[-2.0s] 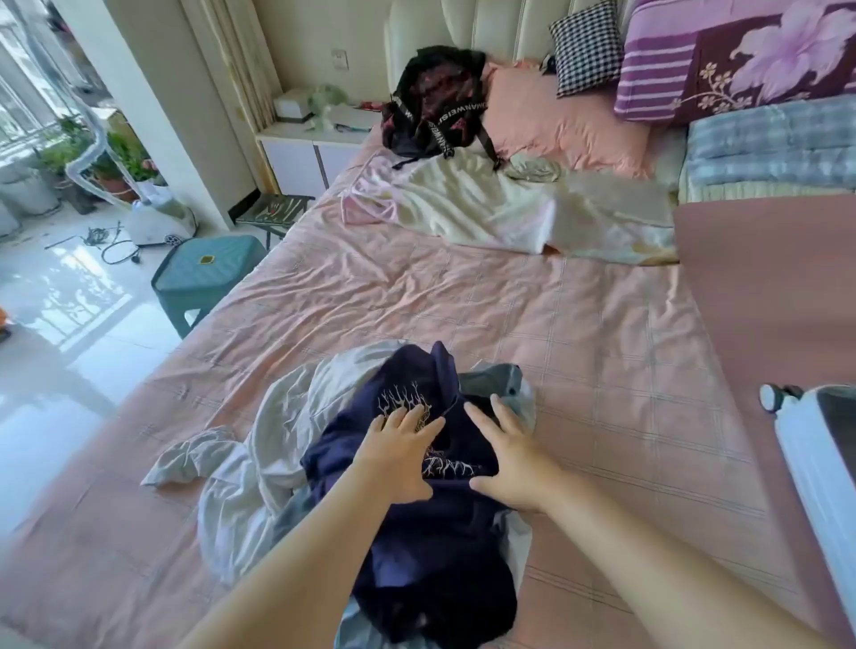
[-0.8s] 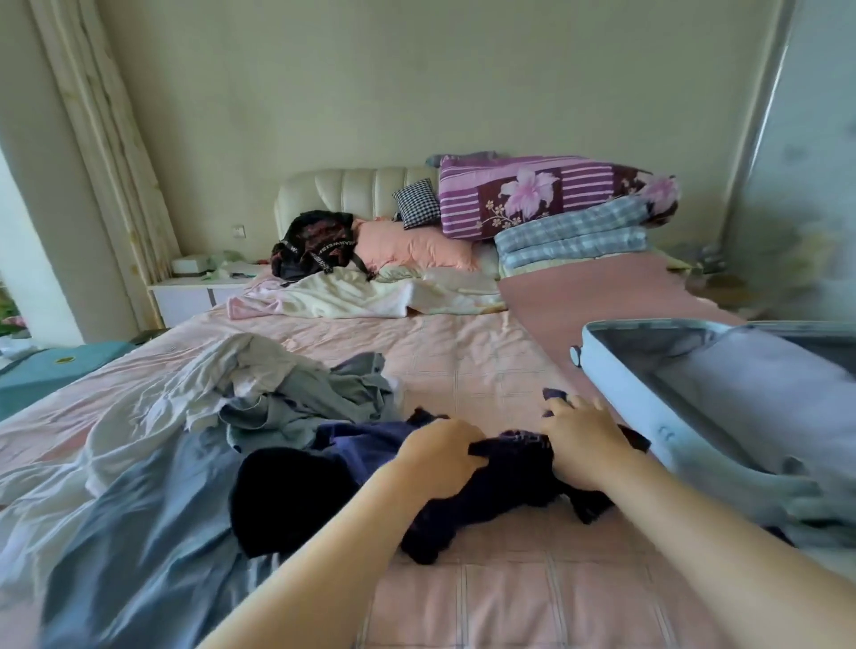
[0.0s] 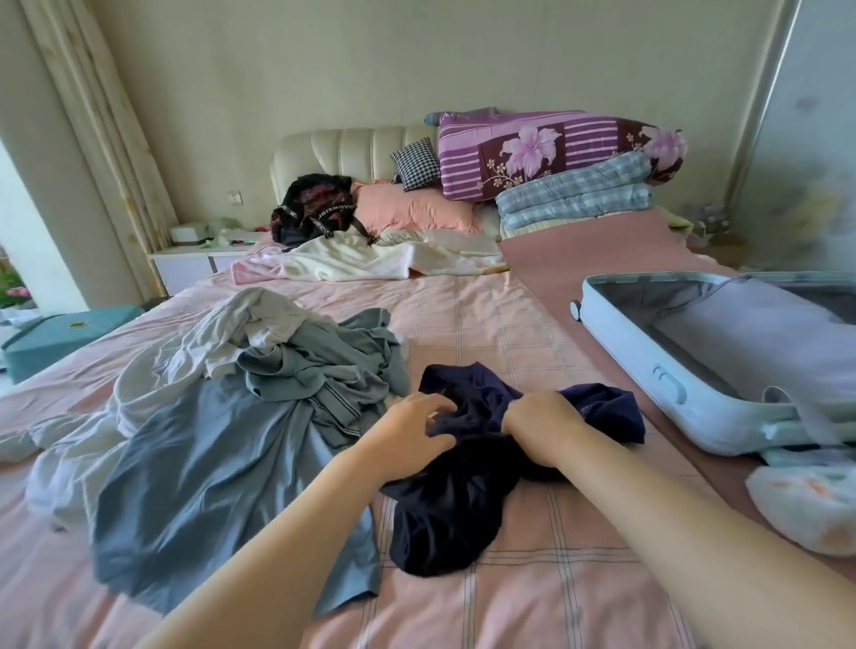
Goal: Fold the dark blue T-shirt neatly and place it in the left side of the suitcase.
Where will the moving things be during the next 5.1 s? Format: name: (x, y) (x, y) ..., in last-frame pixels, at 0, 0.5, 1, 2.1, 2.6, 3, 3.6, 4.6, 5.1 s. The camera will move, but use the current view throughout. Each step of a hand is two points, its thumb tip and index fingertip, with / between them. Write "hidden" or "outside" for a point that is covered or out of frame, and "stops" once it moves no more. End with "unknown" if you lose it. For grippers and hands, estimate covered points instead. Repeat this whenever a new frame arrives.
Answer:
dark blue T-shirt with white tree print: (502, 415) (545, 419) (545, 419) (545, 419) (545, 419) (545, 419) (545, 419) (517, 424) (455, 449)
black garment: (448, 508) (468, 511) (468, 511) (468, 511) (451, 509) (369, 433) (286, 410) (213, 414) (213, 414)
pile of grey-green and white clothes: (241, 428) (226, 445) (244, 385) (232, 330) stops
left hand: (455, 438)/(458, 407) (288, 565)/(288, 454) (268, 407)/(267, 363) (351, 388)/(357, 366) (398, 434)/(410, 426) (268, 387)/(263, 368) (215, 372)/(231, 350) (473, 472)/(477, 465) (336, 438)/(342, 418)
right hand: (523, 429)/(516, 434) (323, 525)/(305, 414) (280, 409)/(291, 356) (362, 388)/(356, 384) (430, 485)/(423, 406) (397, 453)/(391, 385) (283, 386)/(278, 373) (513, 479)/(517, 434) (486, 496)/(493, 494)

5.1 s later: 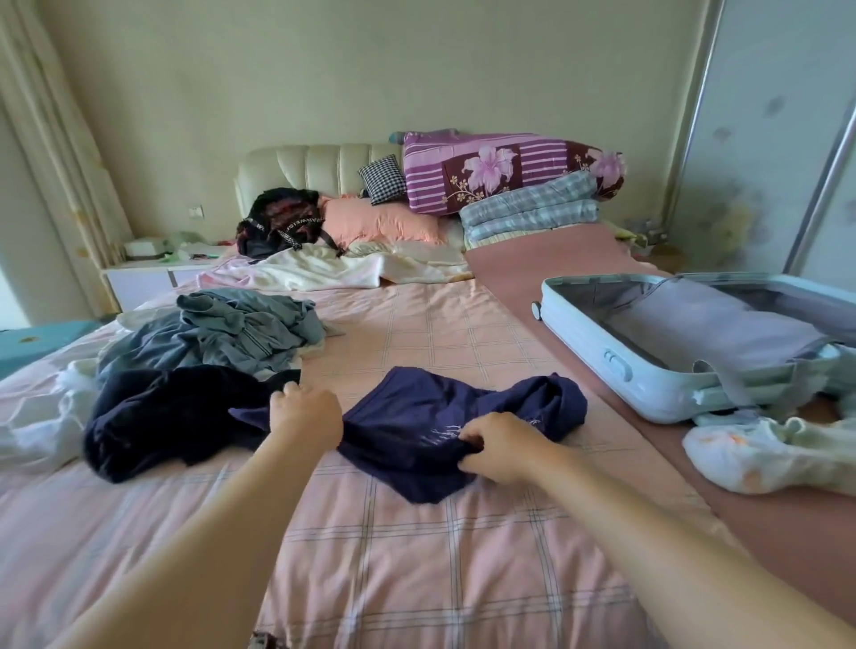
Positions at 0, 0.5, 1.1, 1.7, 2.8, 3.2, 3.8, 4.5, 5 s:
dark blue T-shirt with white tree print: (435, 428) (432, 440) (459, 491) (464, 458) (404, 399) (413, 409) (435, 436) (445, 421) (454, 417)
left hand: (323, 423)/(327, 406) (407, 468)/(433, 475) (453, 406)/(480, 416) (422, 369)/(420, 365) (402, 416)/(405, 414) (383, 509)/(371, 458) (383, 472)/(408, 472) (403, 422)/(412, 428) (400, 423)/(413, 429)
right hand: (464, 464)/(471, 462) (524, 451)/(495, 441) (539, 430)/(518, 401) (545, 356)/(542, 367) (532, 406)/(515, 404) (428, 484)/(402, 438) (479, 438)/(468, 433) (403, 457)/(413, 441) (482, 435)/(457, 439)

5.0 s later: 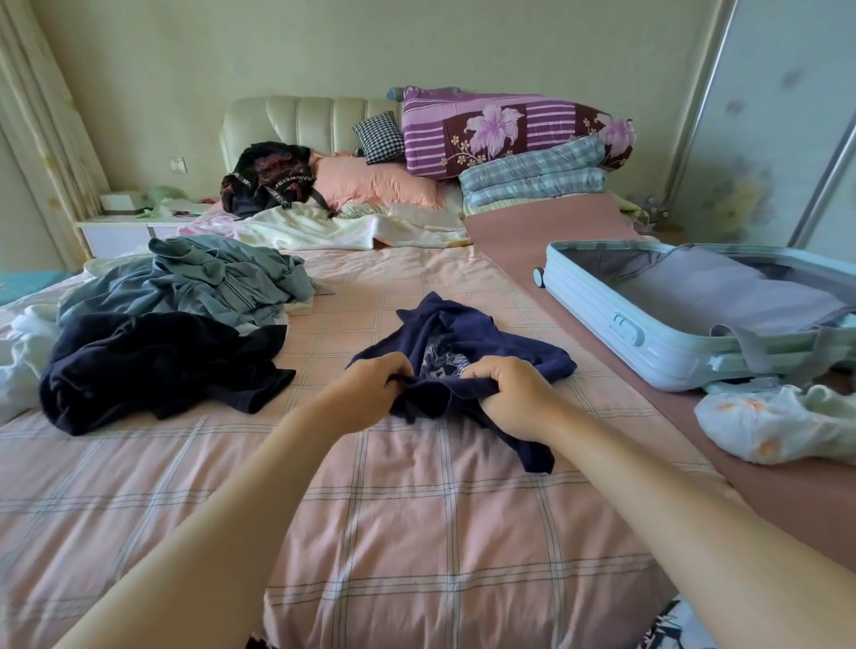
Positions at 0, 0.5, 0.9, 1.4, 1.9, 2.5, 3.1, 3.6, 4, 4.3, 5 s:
dark blue T-shirt with white tree print: (455, 375) (442, 468) (447, 429) (433, 408) (415, 416) (419, 401) (424, 404) (417, 423) (420, 414) (437, 415) (426, 398)
left hand: (395, 379)/(409, 386) (422, 424)/(434, 422) (417, 322)/(431, 327) (385, 306)/(394, 311) (367, 318)/(378, 311) (406, 289)/(412, 286) (416, 326)/(427, 329) (431, 370)/(438, 363) (436, 329)/(450, 311) (437, 319)/(462, 311) (382, 322)/(389, 312)
right hand: (485, 394)/(458, 396) (482, 373)/(465, 372) (478, 328)/(470, 325) (451, 311)/(448, 315) (471, 329)/(464, 326) (467, 280)/(463, 278) (456, 341)/(460, 337) (457, 358)/(460, 366) (475, 336)/(469, 333) (559, 333)/(558, 319) (485, 315)/(487, 321)

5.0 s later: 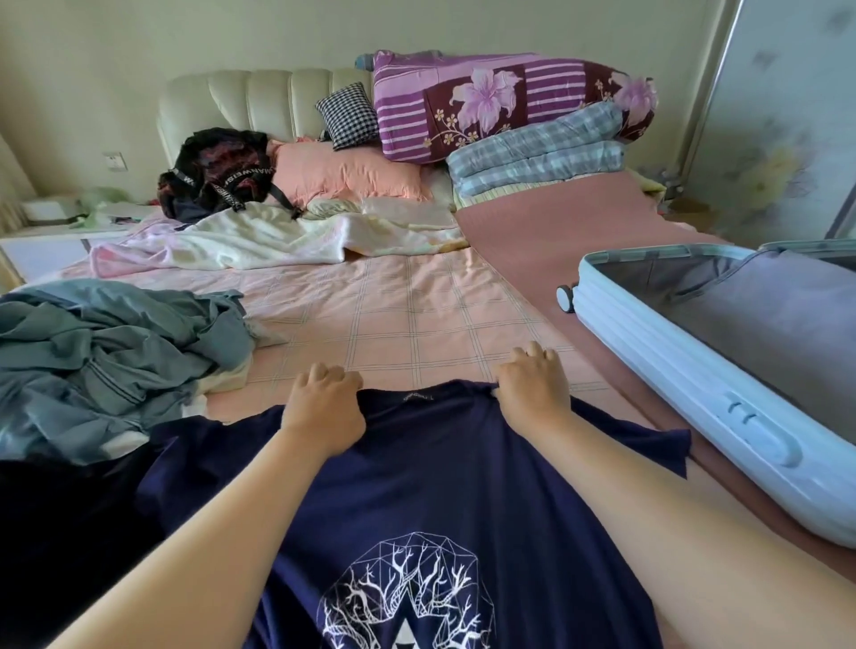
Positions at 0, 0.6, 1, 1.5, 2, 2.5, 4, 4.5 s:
dark blue T-shirt with white tree print: (421, 535) (416, 503) (396, 500) (379, 511) (377, 648) outside outside outside
left hand: (347, 405)/(359, 382) (342, 389)/(340, 350) (220, 414)/(211, 389) (146, 419)/(155, 390) (332, 573)/(323, 563) outside outside outside
right hand: (502, 379)/(505, 387) (445, 371)/(471, 339) (348, 384)/(335, 366) (260, 459)/(277, 412) (376, 580)/(360, 554) outside outside outside

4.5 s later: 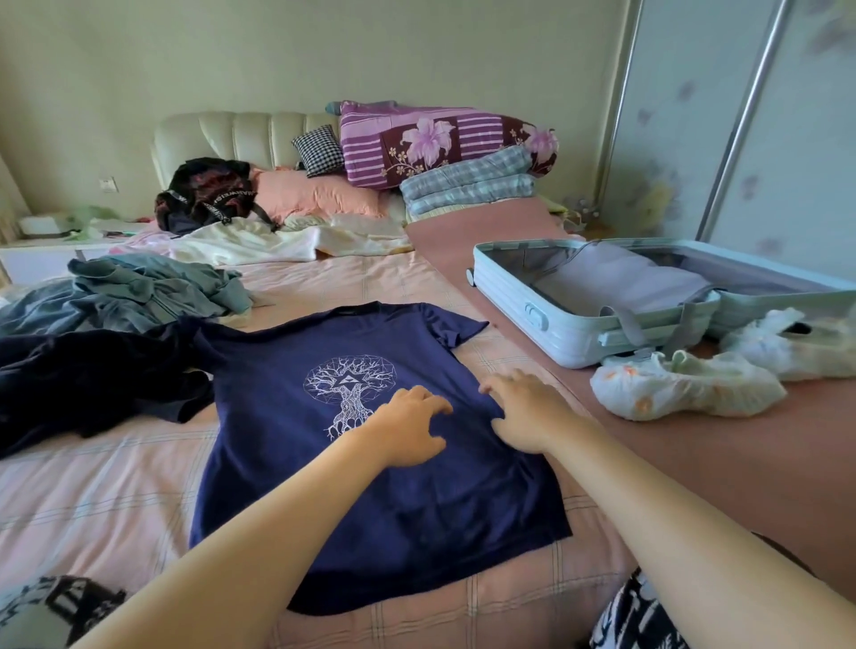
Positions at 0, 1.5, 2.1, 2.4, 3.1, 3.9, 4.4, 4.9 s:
dark blue T-shirt with white tree print: (368, 435) (358, 386) (345, 393) (346, 397) (341, 390) (338, 393) (344, 410) (339, 440)
left hand: (440, 440)/(450, 413) (390, 319)/(397, 314) (306, 336)/(317, 325) (326, 328)/(313, 310) (288, 326)/(296, 311) (318, 347)/(324, 347) (368, 386)/(391, 377) (339, 386)/(348, 386)
right hand: (499, 424)/(485, 394) (433, 319)/(444, 322) (365, 325)/(350, 327) (386, 327)/(364, 318) (382, 295)/(390, 291) (349, 342)/(346, 327) (385, 385)/(399, 383) (407, 407)/(435, 406)

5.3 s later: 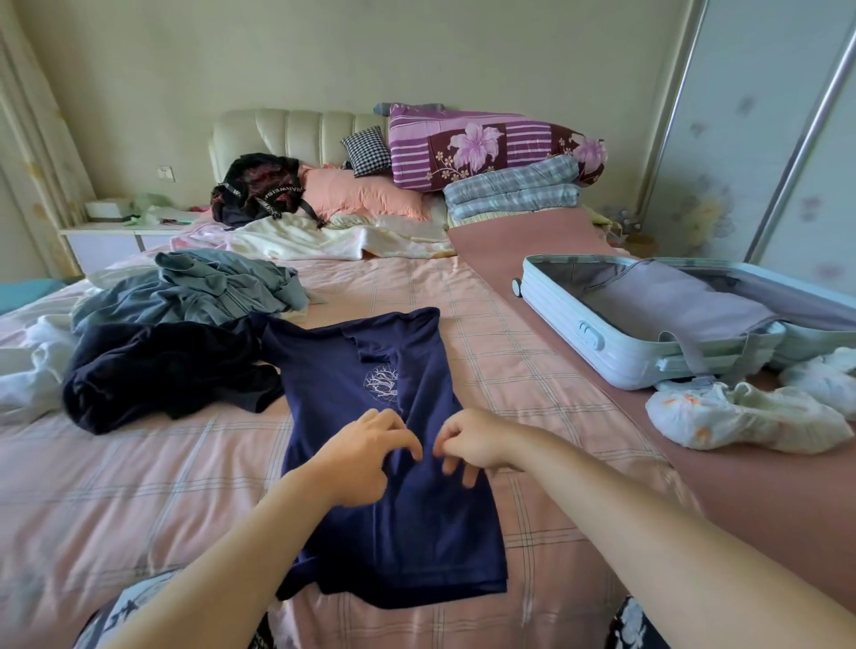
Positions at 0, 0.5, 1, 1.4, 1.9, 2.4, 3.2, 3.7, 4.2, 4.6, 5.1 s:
dark blue T-shirt with white tree print: (388, 448) (385, 456) (387, 442) (385, 416) (375, 411) (377, 384) (396, 386) (403, 382) (407, 384) (408, 390) (405, 415)
left hand: (375, 470)/(420, 456) (378, 485)/(384, 491) (378, 388)/(392, 379) (369, 357)/(385, 342) (312, 346)/(336, 338) (250, 339)/(257, 321) (363, 338)/(379, 316) (367, 309)/(373, 294) (382, 334)/(374, 317) (383, 345)/(379, 325) (386, 374)/(375, 378)
right hand: (447, 446)/(435, 457) (473, 465)/(452, 469) (439, 406)/(430, 385) (413, 362)/(408, 355) (363, 344)/(377, 343) (265, 350)/(279, 334) (380, 343)/(386, 322) (419, 299)/(422, 301) (433, 305)/(431, 290) (428, 339)/(426, 324) (397, 376)/(393, 367)

